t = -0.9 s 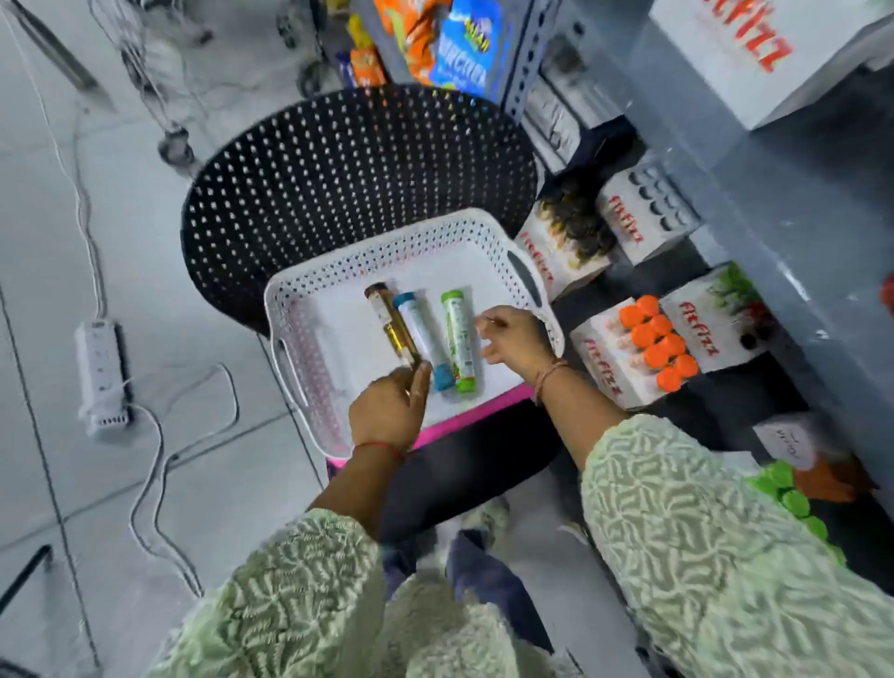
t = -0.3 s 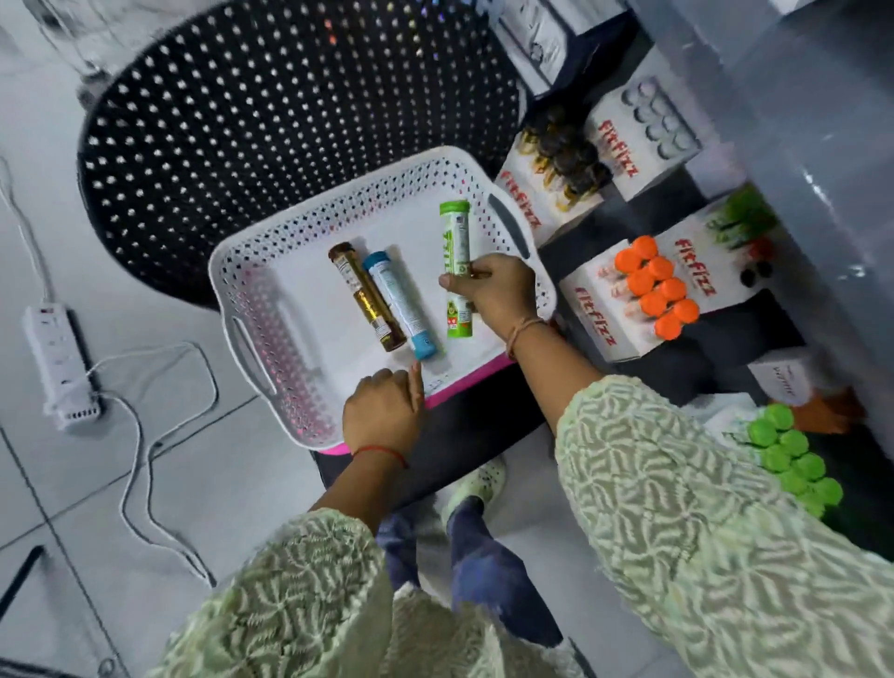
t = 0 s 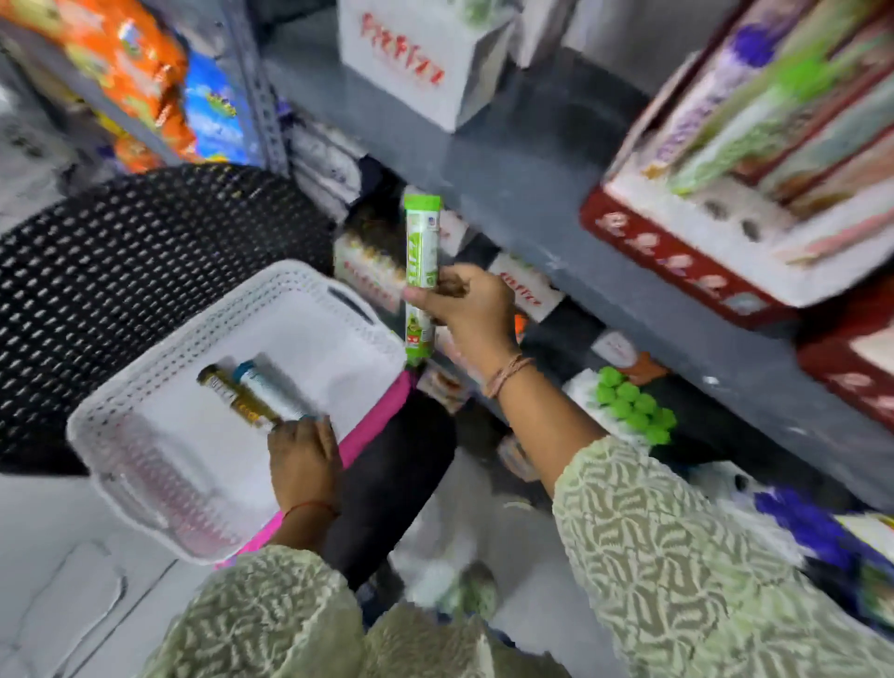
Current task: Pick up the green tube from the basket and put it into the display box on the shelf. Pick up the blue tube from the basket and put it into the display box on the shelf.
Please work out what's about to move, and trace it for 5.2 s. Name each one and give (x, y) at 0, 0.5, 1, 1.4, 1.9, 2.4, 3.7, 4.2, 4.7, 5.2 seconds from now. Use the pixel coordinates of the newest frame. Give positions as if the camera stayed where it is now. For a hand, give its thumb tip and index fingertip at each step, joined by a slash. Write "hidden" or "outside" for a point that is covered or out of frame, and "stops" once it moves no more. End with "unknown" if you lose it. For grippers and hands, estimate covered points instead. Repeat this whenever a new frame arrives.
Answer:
green tube: (420, 275) outside outside outside outside outside hidden hidden outside outside
blue tube: (272, 391) (272, 391) hidden hidden hidden hidden (278, 397) (358, 295) (800, 188) outside
left hand: (323, 418)/(320, 444) (765, 385)/(707, 381) (862, 436)/(783, 388) (854, 433)/(777, 391) (846, 435)/(780, 386) (840, 438)/(779, 384) (301, 464)/(301, 502) (324, 423)/(320, 456) (634, 285)/(598, 298) (675, 291)/(640, 305)
right hand: (404, 294)/(417, 293) outside outside outside outside outside (278, 433)/(304, 406) (362, 343)/(349, 325) (744, 256)/(775, 176) outside

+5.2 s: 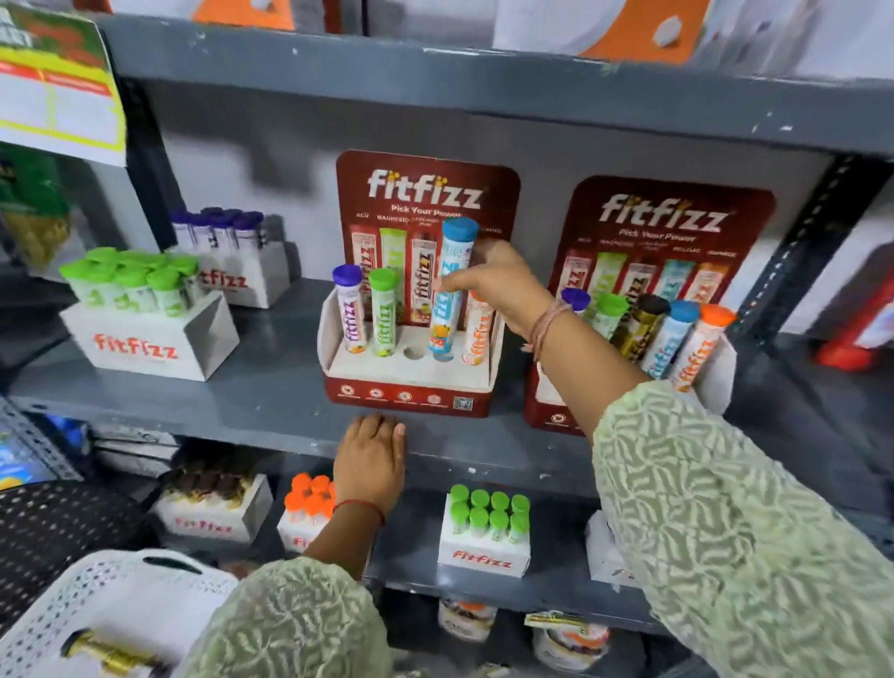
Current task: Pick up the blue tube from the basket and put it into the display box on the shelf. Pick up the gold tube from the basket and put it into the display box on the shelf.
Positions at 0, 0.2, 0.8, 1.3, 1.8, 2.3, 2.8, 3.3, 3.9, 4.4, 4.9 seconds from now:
blue tube: (450, 287) (453, 281) (442, 311) hidden hidden hidden (441, 336) stops
gold tube: (115, 656) (115, 656) (115, 656) (115, 656) (115, 656) (117, 657) (279, 431) (432, 322) (415, 300) (412, 304) (416, 313)
left hand: (395, 425)/(393, 441) (397, 425)/(394, 442) (393, 435)/(387, 424) (365, 440)/(354, 432) outside outside (240, 537)/(225, 527) (408, 434)/(386, 413) (394, 430)/(376, 405) stops
right hand: (435, 289)/(436, 262) (451, 277)/(441, 208) (438, 303)/(437, 261) (397, 301)/(394, 256) (140, 611)/(131, 601) outside/(130, 635) (272, 439)/(254, 432) (418, 333)/(425, 310) (398, 300)/(415, 238) (394, 297)/(420, 246) (406, 309)/(424, 264)

